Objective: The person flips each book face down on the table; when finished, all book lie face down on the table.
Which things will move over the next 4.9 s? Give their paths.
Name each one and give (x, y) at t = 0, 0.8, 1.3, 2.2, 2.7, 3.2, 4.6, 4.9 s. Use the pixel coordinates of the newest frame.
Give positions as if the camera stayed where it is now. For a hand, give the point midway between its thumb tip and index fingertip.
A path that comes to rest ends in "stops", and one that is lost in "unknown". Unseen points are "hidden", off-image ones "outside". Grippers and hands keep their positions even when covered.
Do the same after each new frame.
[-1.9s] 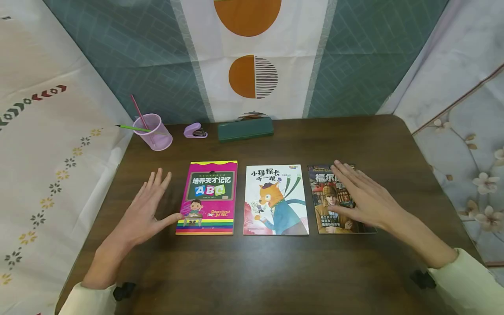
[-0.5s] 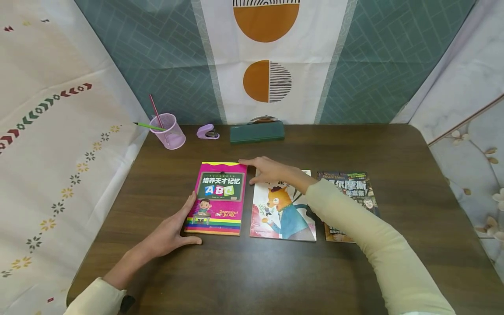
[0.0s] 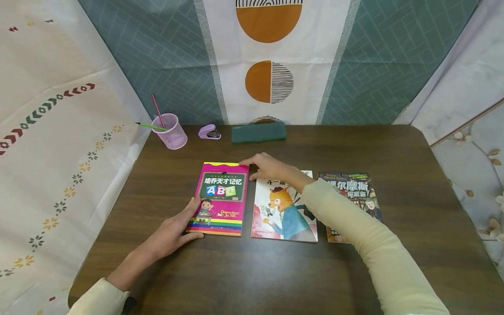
pink ABC book with rainbow stripe: (221, 197) (221, 192) (219, 187) (214, 175) (215, 169) (212, 164) (217, 178) (216, 179)
left hand: (199, 218) (198, 216) (193, 205) (178, 194) (172, 188) (163, 178) (178, 200) (180, 204)
right hand: (240, 171) (240, 171) (240, 168) (242, 160) (247, 159) (251, 153) (245, 147) (240, 146)

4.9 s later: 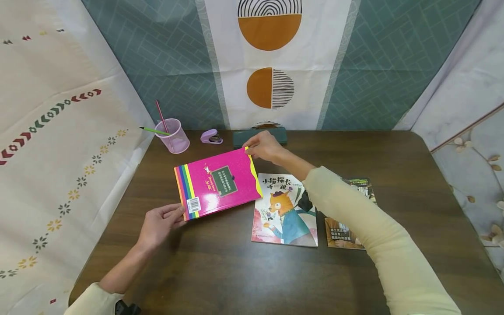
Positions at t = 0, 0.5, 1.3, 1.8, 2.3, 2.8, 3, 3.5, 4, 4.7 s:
pink ABC book with rainbow stripe: (217, 182) (217, 186) (219, 191) (220, 193) (218, 192) (220, 193) (220, 193) (218, 192) (217, 191) (219, 197)
left hand: (182, 207) (185, 213) (187, 216) (180, 213) (177, 193) (185, 193) (186, 195) (185, 197) (181, 203) (186, 223)
right hand: (242, 150) (237, 152) (235, 158) (234, 163) (242, 178) (245, 185) (247, 184) (246, 181) (244, 174) (241, 170)

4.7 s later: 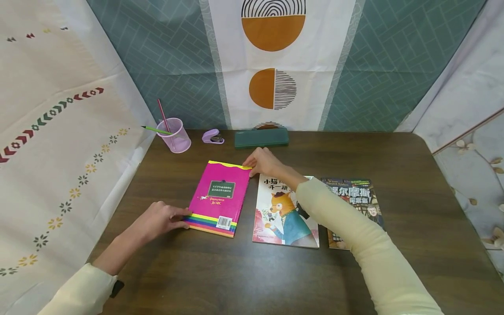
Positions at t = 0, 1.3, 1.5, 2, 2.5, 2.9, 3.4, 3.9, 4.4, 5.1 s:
white picture book with orange cat: (286, 210) (286, 210) (286, 210) (286, 210) (286, 210) (286, 210) (287, 209) (288, 207) (290, 203) (292, 194)
left hand: (187, 222) (189, 211) (196, 194) (232, 182) (259, 207) (265, 224) (266, 228) (266, 226) (267, 220) (264, 212)
right hand: (243, 170) (257, 158) (270, 156) (295, 168) (308, 181) (310, 185) (308, 187) (309, 187) (310, 184) (316, 179)

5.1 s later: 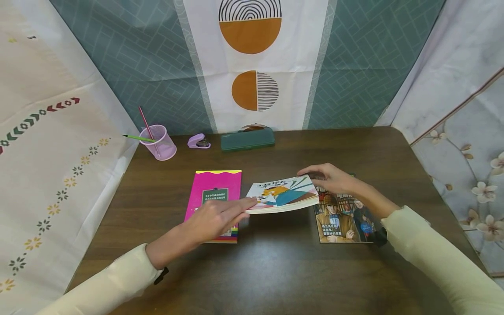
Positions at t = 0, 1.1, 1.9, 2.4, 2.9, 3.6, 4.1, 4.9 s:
white picture book with orange cat: (280, 193) (282, 175) (284, 177) (282, 182) (281, 184) (281, 187) (281, 190) (280, 193)
left hand: (251, 213) (236, 188) (240, 195) (243, 204) (246, 209) (252, 218) (252, 221) (250, 221)
right hand: (302, 177) (321, 175) (324, 158) (315, 153) (306, 148) (295, 150) (291, 155) (289, 158)

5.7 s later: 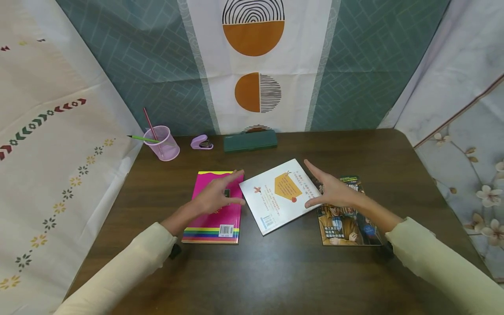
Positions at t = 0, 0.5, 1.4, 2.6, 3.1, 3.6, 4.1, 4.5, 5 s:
white picture book with orange cat: (282, 195) (282, 195) (282, 196) (278, 199) (277, 202) (277, 204) stops
left hand: (241, 187) (247, 189) (248, 193) (245, 206) (248, 218) (248, 226) (252, 231) (252, 234) (251, 235)
right hand: (302, 182) (309, 193) (311, 194) (307, 185) (303, 181) (298, 180) stops

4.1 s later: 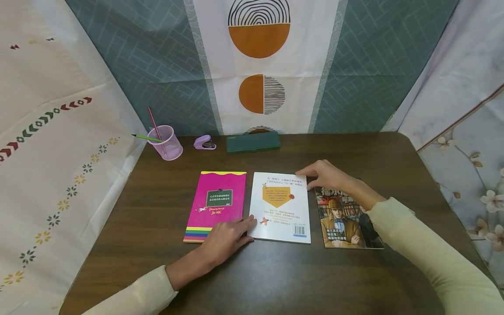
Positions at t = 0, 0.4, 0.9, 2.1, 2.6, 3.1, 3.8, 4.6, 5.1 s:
left hand: (254, 232) (254, 235) (253, 236) (252, 223) (271, 206) (306, 200) (336, 228) (335, 233) (339, 229)
right hand: (299, 181) (298, 181) (298, 180) (305, 175) (333, 172) (353, 176) (358, 179) stops

